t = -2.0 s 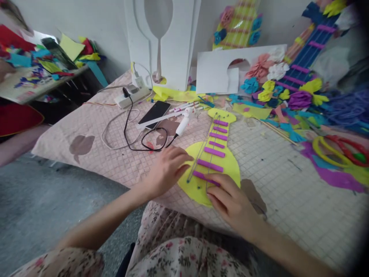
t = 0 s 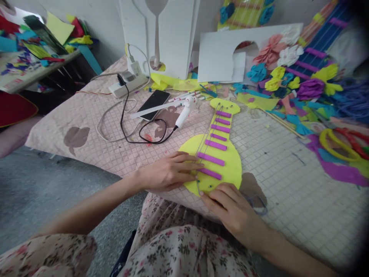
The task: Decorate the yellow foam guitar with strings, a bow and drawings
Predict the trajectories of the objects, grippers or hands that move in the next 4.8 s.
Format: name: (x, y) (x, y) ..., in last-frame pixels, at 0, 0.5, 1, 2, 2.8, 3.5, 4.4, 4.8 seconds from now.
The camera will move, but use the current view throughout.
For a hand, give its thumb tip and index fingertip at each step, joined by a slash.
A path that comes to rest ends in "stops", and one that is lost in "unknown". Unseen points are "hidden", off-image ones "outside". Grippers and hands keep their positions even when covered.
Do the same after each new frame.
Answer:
lavender yarn strand: (199, 189) (218, 182) (229, 172) (228, 173) (227, 174) (225, 173) (246, 154) (252, 131)
left hand: (188, 184)/(199, 183) (189, 184)/(198, 183) (188, 185)/(199, 183) (192, 195)/(204, 181) (188, 181)/(205, 179) (191, 178)/(206, 177) stops
right hand: (212, 207)/(201, 198) (224, 183)/(219, 183) (218, 161)/(221, 165) (216, 160)/(215, 161) (213, 158)/(212, 161) (211, 155)/(209, 158) (230, 136)/(227, 137) (257, 102)/(255, 110)

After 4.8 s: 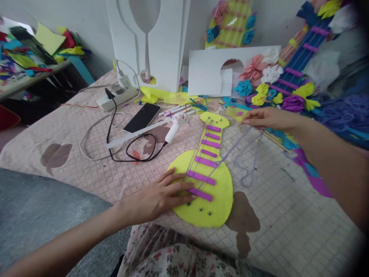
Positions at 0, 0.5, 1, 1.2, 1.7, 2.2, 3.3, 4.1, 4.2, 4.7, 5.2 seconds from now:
white hot glue gun: (174, 128) (174, 128) (174, 128) (174, 128) (174, 128) (174, 128) (174, 128) (181, 102) (191, 95) (210, 95) (213, 96)
lavender yarn strand: (242, 146) (239, 153) (237, 152) (235, 152) (237, 152) (235, 154) (237, 152) stops
left hand: (178, 201)/(197, 199) (178, 203)/(196, 199) (178, 201)/(197, 196) (178, 199)/(196, 195) (180, 201)/(194, 198) (180, 201)/(194, 198) (173, 188)/(189, 181) (183, 118)/(181, 117) (192, 112)/(189, 112) (205, 107)/(201, 112) (207, 109)/(202, 112)
right hand: (245, 119)/(243, 126) (204, 185)/(199, 186) (199, 180)/(200, 183) (199, 179)/(200, 183) (201, 181)/(198, 183) (205, 206)/(195, 204) (204, 206)/(190, 202) unknown

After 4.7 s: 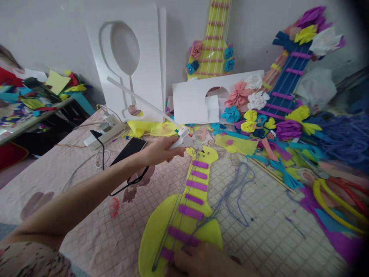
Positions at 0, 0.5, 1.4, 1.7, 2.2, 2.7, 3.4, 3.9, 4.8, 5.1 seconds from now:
white hot glue gun: (187, 139) (192, 138) (194, 138) (194, 138) (190, 139) (161, 162) (154, 158) (157, 159) (158, 165) (158, 165)
lavender yarn strand: (232, 191) (232, 192) (233, 191) (233, 192) (235, 190) (234, 191) (235, 192) (235, 192) (232, 197) (230, 200)
left hand: (185, 151)/(182, 154) (188, 150)/(184, 152) (190, 149)/(185, 151) (190, 149)/(185, 151) (185, 151)/(182, 153) (160, 172)/(158, 172) (154, 171)/(154, 164) (158, 175)/(156, 165) outside/(165, 275) outside/(165, 271)
right hand: outside/(165, 263) (171, 276)/(168, 270) (171, 276)/(170, 270) outside/(171, 271) (172, 276)/(169, 270) outside/(170, 271) outside/(167, 274) outside/(168, 276) outside outside

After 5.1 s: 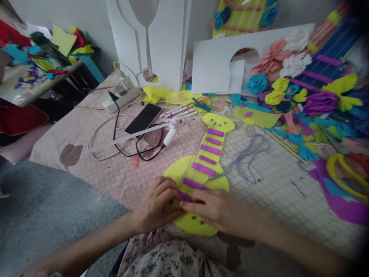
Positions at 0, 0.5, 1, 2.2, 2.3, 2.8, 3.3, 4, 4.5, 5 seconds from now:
lavender yarn strand: (243, 158) (237, 159) (225, 166) (256, 159) (257, 156) (223, 140) (217, 123) (220, 123) (223, 126) (265, 145)
left hand: (183, 211)/(180, 203) (184, 215)/(185, 200) (176, 182)/(181, 186) (213, 151)/(213, 160) (213, 148)/(215, 157) (211, 142)/(214, 150) (213, 128)/(210, 133) (222, 136)/(218, 137) (217, 138)/(217, 137) (217, 138)/(217, 138)
right hand: (198, 211)/(184, 207) (222, 175)/(219, 175) (226, 168)/(225, 170) (310, 142)/(299, 133) (289, 141)/(277, 135) (225, 138)/(226, 141) (221, 121)/(223, 123) (223, 121)/(222, 122) (228, 128)/(225, 129) (229, 139)/(225, 142)

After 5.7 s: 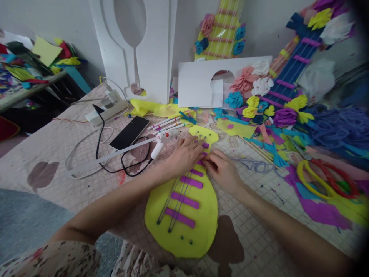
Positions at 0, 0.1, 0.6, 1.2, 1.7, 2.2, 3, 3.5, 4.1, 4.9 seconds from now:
white hot glue gun: (162, 141) (162, 141) (162, 141) (162, 141) (162, 141) (160, 140) (139, 211) (149, 256) (143, 204) (147, 207)
lavender yarn strand: (245, 163) (245, 164) (235, 167) (222, 183) (221, 183) (222, 183) (223, 184) (223, 183) (221, 186) (221, 186)
left hand: (203, 155)/(203, 153) (203, 159)/(203, 157) (188, 171)/(188, 172) (165, 181)/(165, 184) (159, 178)/(157, 184) (161, 156)/(156, 146) (126, 237)/(134, 226) (135, 274)/(149, 254) (129, 233)/(136, 224) (133, 235)/(143, 221)
right hand: (206, 161)/(204, 165) (206, 161)/(205, 165) (203, 175)/(198, 177) (200, 197)/(195, 197) (200, 199)/(195, 196) (200, 199)/(195, 196) (199, 201)/(193, 194) (199, 200)/(194, 194) (184, 231)/(187, 192) (181, 231)/(185, 191)

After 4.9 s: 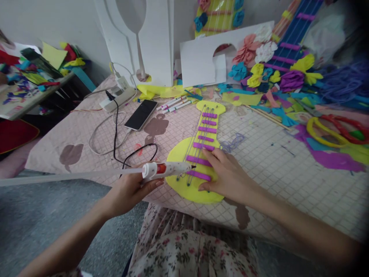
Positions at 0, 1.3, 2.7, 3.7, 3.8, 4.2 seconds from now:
white hot glue gun: (165, 169) (178, 197) (163, 155) (169, 113) (167, 113) (167, 118)
left hand: (158, 182)/(164, 174) (168, 201)/(172, 193) (158, 168)/(156, 168) (170, 128)/(168, 115) (166, 129)/(164, 116) (171, 158)/(175, 159)
right hand: (198, 185)/(198, 152) (205, 178)/(200, 152) (206, 176)/(200, 152) (208, 170)/(200, 153) (209, 169)/(201, 153) (212, 171)/(203, 162)

